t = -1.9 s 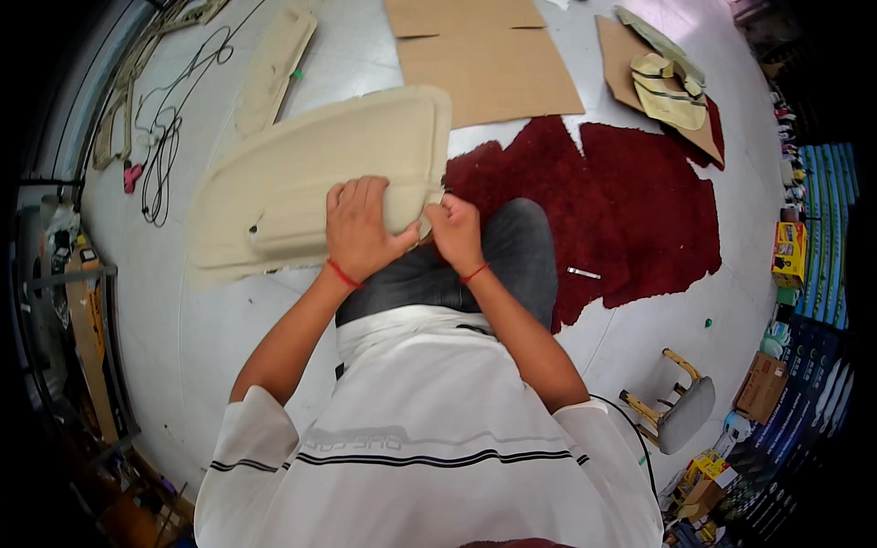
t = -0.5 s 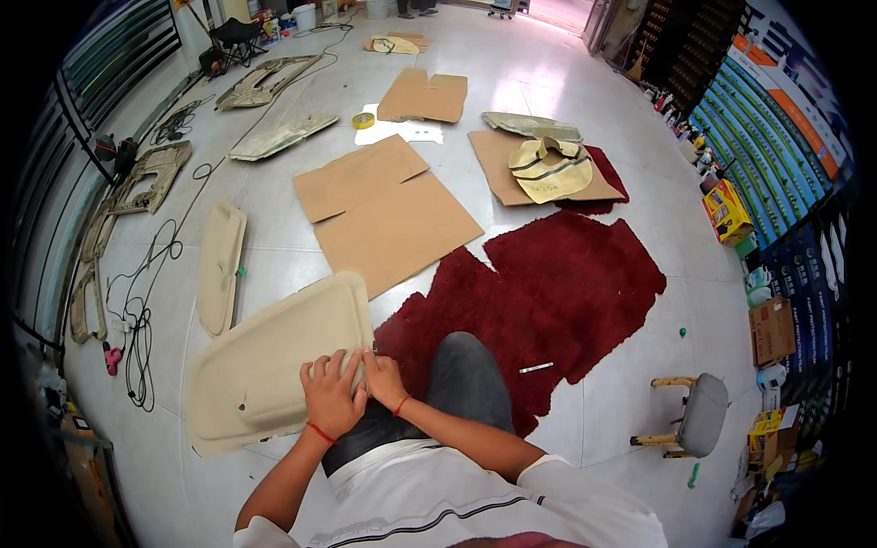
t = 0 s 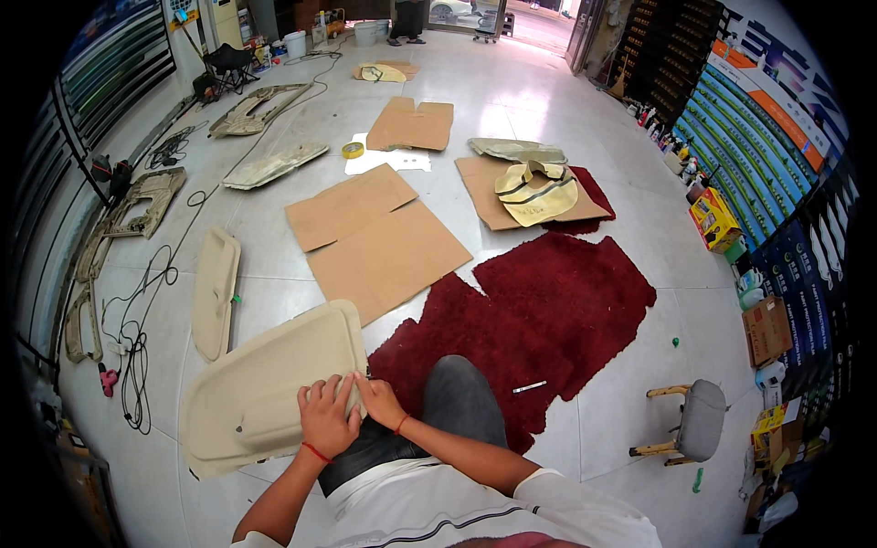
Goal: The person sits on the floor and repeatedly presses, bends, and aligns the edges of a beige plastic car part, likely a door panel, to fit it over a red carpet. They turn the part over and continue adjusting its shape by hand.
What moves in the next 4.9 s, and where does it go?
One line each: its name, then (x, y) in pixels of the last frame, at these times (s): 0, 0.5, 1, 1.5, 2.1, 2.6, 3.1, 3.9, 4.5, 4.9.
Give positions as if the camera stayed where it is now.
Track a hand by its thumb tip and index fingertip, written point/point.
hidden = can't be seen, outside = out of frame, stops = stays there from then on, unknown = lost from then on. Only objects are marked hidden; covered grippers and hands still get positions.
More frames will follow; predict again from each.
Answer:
beige car trim panel with a hole: (274, 386) (282, 387) (315, 401) (314, 392) (327, 411) (328, 406) (319, 400) (328, 429) stops
left hand: (356, 409)/(350, 377) (359, 407)/(338, 373) (342, 424)/(296, 391) (395, 398)/(367, 366) (329, 433)/(310, 410) (310, 416)/(308, 411) (300, 400)/(304, 401) (314, 431)/(312, 429) (319, 443)/(312, 439) (321, 441)/(313, 439)
right hand: (355, 377)/(353, 384) (369, 365)/(362, 381) (426, 344)/(410, 350) (428, 337)/(412, 344) (450, 324)/(429, 332) (445, 330)/(431, 340) (445, 323)/(431, 334) (430, 316)/(416, 329) stops

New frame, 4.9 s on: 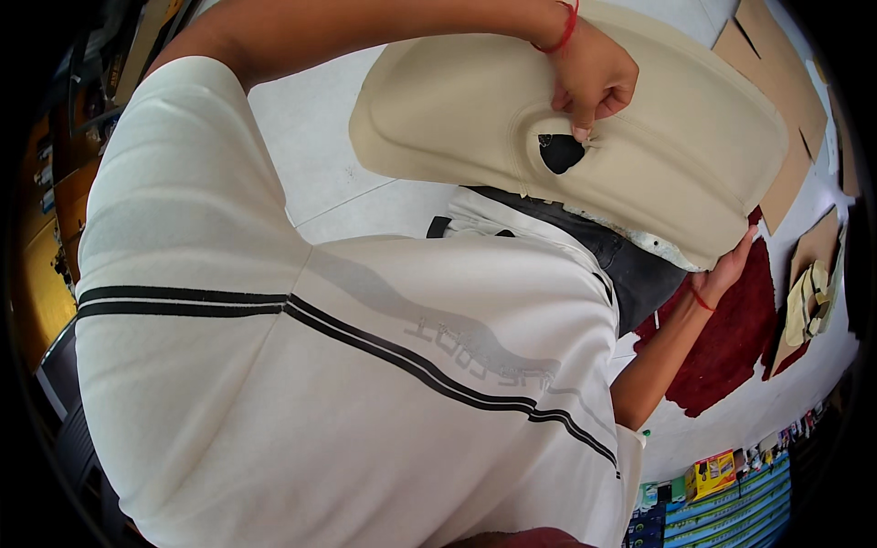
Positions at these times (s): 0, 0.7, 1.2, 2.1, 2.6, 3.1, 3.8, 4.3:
beige car trim panel with a hole: (582, 123) (602, 114) (609, 111) (590, 116) (601, 114) (657, 111) (674, 115) (665, 111)
left hand: (584, 130)/(578, 113) (578, 121)/(589, 110) (595, 121)/(590, 116) (603, 130)/(601, 104) (573, 150)/(610, 120) (568, 79)/(616, 28) outside outside
right hand: (751, 231)/(734, 204) (746, 245)/(731, 217) (748, 244)/(732, 214) (730, 244)/(714, 216) (723, 249)/(710, 223) (800, 333)/(779, 286) (807, 257)/(805, 245) (808, 240)/(806, 228)

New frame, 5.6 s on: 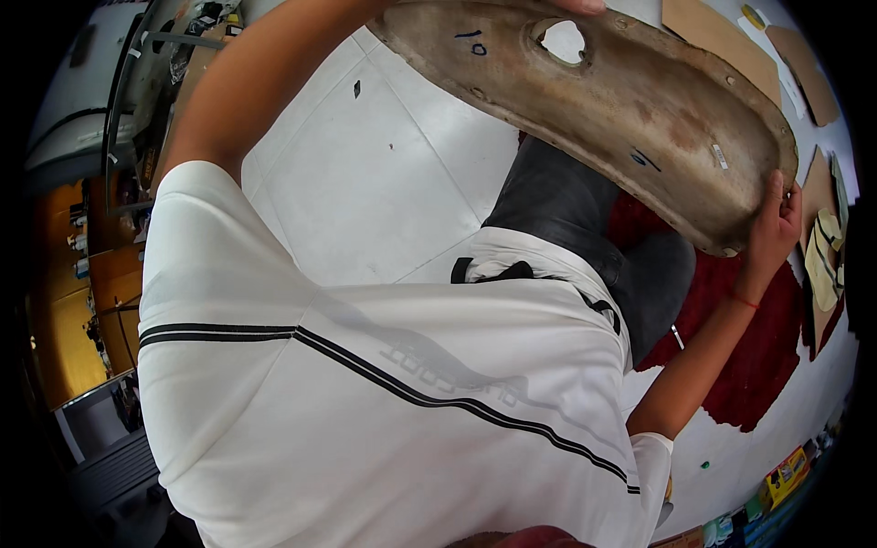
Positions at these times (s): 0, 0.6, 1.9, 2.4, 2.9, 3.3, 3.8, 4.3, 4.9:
beige car trim panel with a hole: (623, 103) (602, 83) (571, 173) (579, 178) (584, 177) (616, 161) (624, 194) (633, 182) (625, 184)
left hand: (598, 12)/(548, 14) outside (457, 135)/(439, 98) (478, 118)/(460, 108) (500, 103)/(472, 94) (528, 76)/(516, 46) (493, 117)/(485, 73) (505, 98)/(489, 62) (496, 86)/(494, 80)
right hand: (777, 173)/(773, 165) (770, 170)/(762, 164) (733, 278)/(714, 269) (734, 265)/(718, 253) (734, 258)/(720, 246) (767, 297)/(760, 271) (778, 315)/(777, 293) (771, 312)/(770, 284) (768, 310)/(767, 280)

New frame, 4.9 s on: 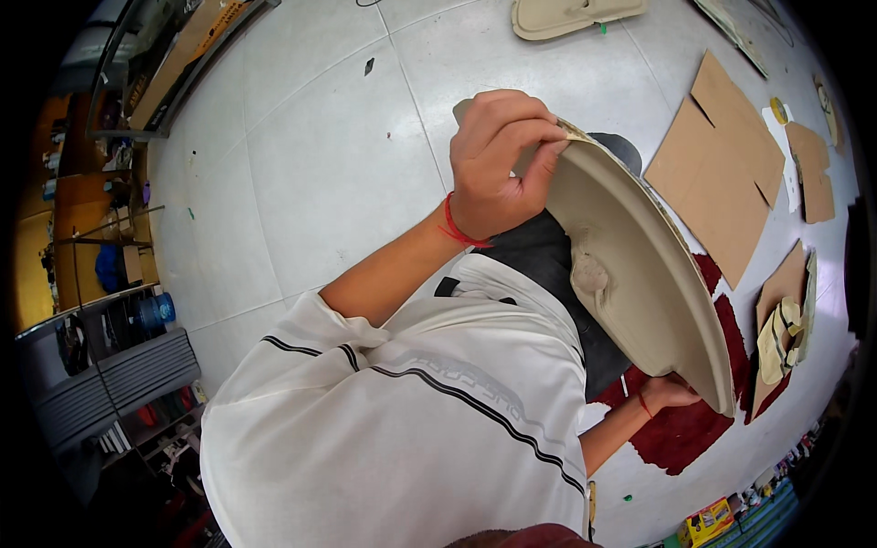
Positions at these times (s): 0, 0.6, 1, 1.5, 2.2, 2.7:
beige car trim panel with a hole: (628, 253) (624, 244) (628, 244) (629, 246) (632, 237) (658, 246)
left hand: (553, 137)/(558, 134) (581, 147)/(576, 141) (581, 150)/(578, 146) (587, 135)/(581, 114) (518, 119)/(474, 114) (710, 171)/(693, 147)

